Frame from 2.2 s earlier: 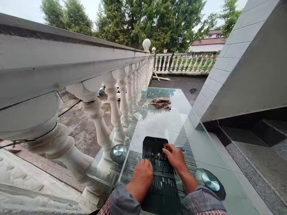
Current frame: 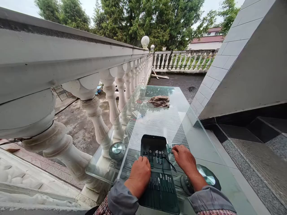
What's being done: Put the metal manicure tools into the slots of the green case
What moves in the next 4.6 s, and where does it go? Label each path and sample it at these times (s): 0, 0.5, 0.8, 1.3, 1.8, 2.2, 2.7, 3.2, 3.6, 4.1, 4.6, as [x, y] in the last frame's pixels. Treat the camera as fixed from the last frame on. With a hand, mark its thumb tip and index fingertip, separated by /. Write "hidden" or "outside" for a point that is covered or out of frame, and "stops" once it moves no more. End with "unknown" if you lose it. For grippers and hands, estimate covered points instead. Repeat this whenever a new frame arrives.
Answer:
small green-handled scissors: [171, 150] [171, 149] [171, 149] [171, 149] [170, 149] [171, 150] [171, 149] [178, 154] [165, 159] [152, 162] [151, 163]
left hand: [147, 168]/[147, 165] [146, 169]/[146, 166] [145, 169]/[146, 166] [145, 169]/[146, 166] [146, 169]/[146, 166] [146, 169]/[146, 166] [147, 169]/[146, 166] [145, 168]/[146, 165] [146, 168]/[147, 165] [151, 162]/[156, 163] [149, 159]/[149, 164]
right hand: [175, 150]/[173, 152] [173, 150]/[174, 151] [173, 151]/[175, 154] [173, 151]/[174, 154] [173, 151]/[174, 155] [175, 152]/[175, 155] [175, 151]/[176, 155] [177, 153]/[178, 151] [167, 162]/[167, 160] [153, 166]/[154, 166] [172, 153]/[167, 151]

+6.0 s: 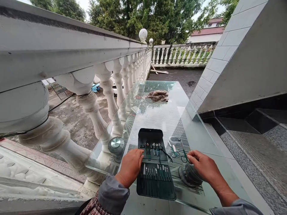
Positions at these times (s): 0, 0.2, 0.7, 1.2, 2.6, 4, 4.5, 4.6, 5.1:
metal nail clipper: [174, 149] [174, 149] [177, 150] [176, 151] [170, 153] hidden [141, 151] stops
left hand: [142, 155]/[144, 153] [143, 159]/[145, 158] [144, 160]/[144, 162] [145, 160]/[144, 163] [147, 161]/[146, 162] [141, 158]/[141, 161] [140, 158]/[140, 161] [139, 159]/[139, 161] [139, 157]/[140, 157]
right hand: [188, 155]/[188, 159] [188, 158]/[188, 161] [176, 157]/[174, 153] [179, 157]/[175, 157] [169, 153]/[169, 147] [157, 159]/[154, 152] [159, 161]/[155, 157] [160, 160]/[156, 157] [163, 160]/[159, 160]

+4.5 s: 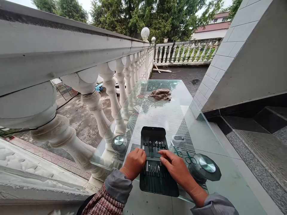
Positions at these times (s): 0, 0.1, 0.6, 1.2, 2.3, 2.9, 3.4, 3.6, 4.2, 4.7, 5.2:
small green-handled scissors: [190, 159] [190, 159] [190, 159] [190, 159] [190, 159] [189, 157] [192, 163] [190, 176] [193, 192] [154, 161] [147, 152]
metal nail clipper: [143, 148] [144, 148] [144, 148] [143, 146] [145, 142] stops
left hand: [143, 155]/[143, 158] [142, 156]/[143, 158] [142, 154]/[143, 154] [142, 153]/[143, 152] [143, 153]/[145, 145] stops
right hand: [162, 158]/[157, 154] [163, 157]/[159, 155] [166, 157]/[162, 157] [166, 158]/[162, 158] [167, 157]/[162, 155] [189, 160]/[187, 159] [191, 175]/[188, 169] [191, 195]/[189, 182] [203, 207]/[195, 203] [157, 171]/[154, 172] [147, 158]/[148, 165]

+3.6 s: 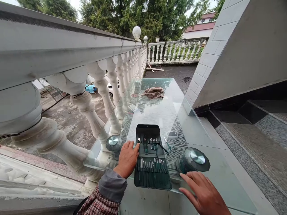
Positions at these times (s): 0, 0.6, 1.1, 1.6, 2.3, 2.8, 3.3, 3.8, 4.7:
small green-handled scissors: [182, 169] [184, 184] [147, 158] [141, 150] [140, 147] stops
left hand: [136, 152]/[139, 144] [137, 152]/[138, 144] [137, 152]/[138, 144] [136, 152]/[138, 145] [135, 153]/[138, 145] [135, 153]/[137, 144] [140, 156]/[142, 151] [137, 155]/[137, 157] [140, 154]/[139, 145]
right hand: [182, 187]/[180, 175] [193, 198]/[186, 194] [149, 167]/[147, 169] [140, 156]/[142, 162] [139, 151]/[140, 156] [148, 144]/[145, 142] [151, 151]/[148, 151] [153, 153]/[149, 152] [155, 154]/[151, 154]

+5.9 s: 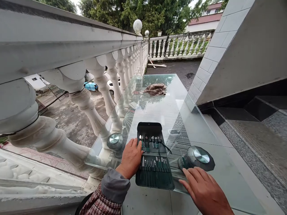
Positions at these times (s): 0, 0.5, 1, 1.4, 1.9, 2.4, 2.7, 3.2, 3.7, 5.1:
small green-handled scissors: [182, 167] [186, 186] [165, 166] [153, 150] [151, 149] [151, 148] [152, 148] [152, 147] [152, 146] [151, 148]
left hand: [141, 150]/[141, 142] [143, 150]/[144, 143] [144, 150]/[145, 144] [143, 150]/[143, 144] [143, 152]/[142, 144] [144, 154]/[143, 143] [146, 154]/[144, 139] [144, 151]/[146, 139] [148, 152]/[149, 149] [144, 153]/[144, 142]
right hand: [183, 179]/[183, 170] [196, 204]/[185, 197] [174, 177]/[167, 175] [153, 159]/[152, 160] [152, 155]/[153, 160] [152, 154]/[152, 157] [152, 154]/[152, 158] [151, 154]/[151, 157] [151, 153]/[153, 157] [153, 156]/[151, 156]

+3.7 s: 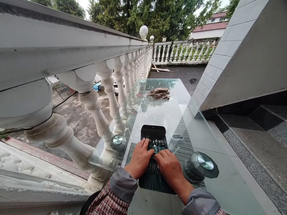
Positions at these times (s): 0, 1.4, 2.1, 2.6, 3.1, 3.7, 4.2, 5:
green manicure case: [155, 157] [155, 157] [155, 157] [155, 157] [155, 157] [156, 158] [156, 159] [162, 159]
small green-handled scissors: [157, 149] [156, 151] [158, 153] [160, 157] stops
left hand: [152, 154]/[153, 152] [148, 155]/[148, 144] [152, 154]/[149, 141] [151, 154]/[149, 142] [151, 158]/[149, 144] [145, 161]/[143, 147] [141, 159]/[143, 150] [147, 163]/[151, 156]
right hand: [155, 156]/[156, 160] [157, 159]/[155, 159] [165, 157]/[162, 157] [158, 160]/[155, 155] [174, 158]/[172, 155] [168, 154]/[170, 149] [175, 161]/[171, 158] [179, 166]/[175, 163]

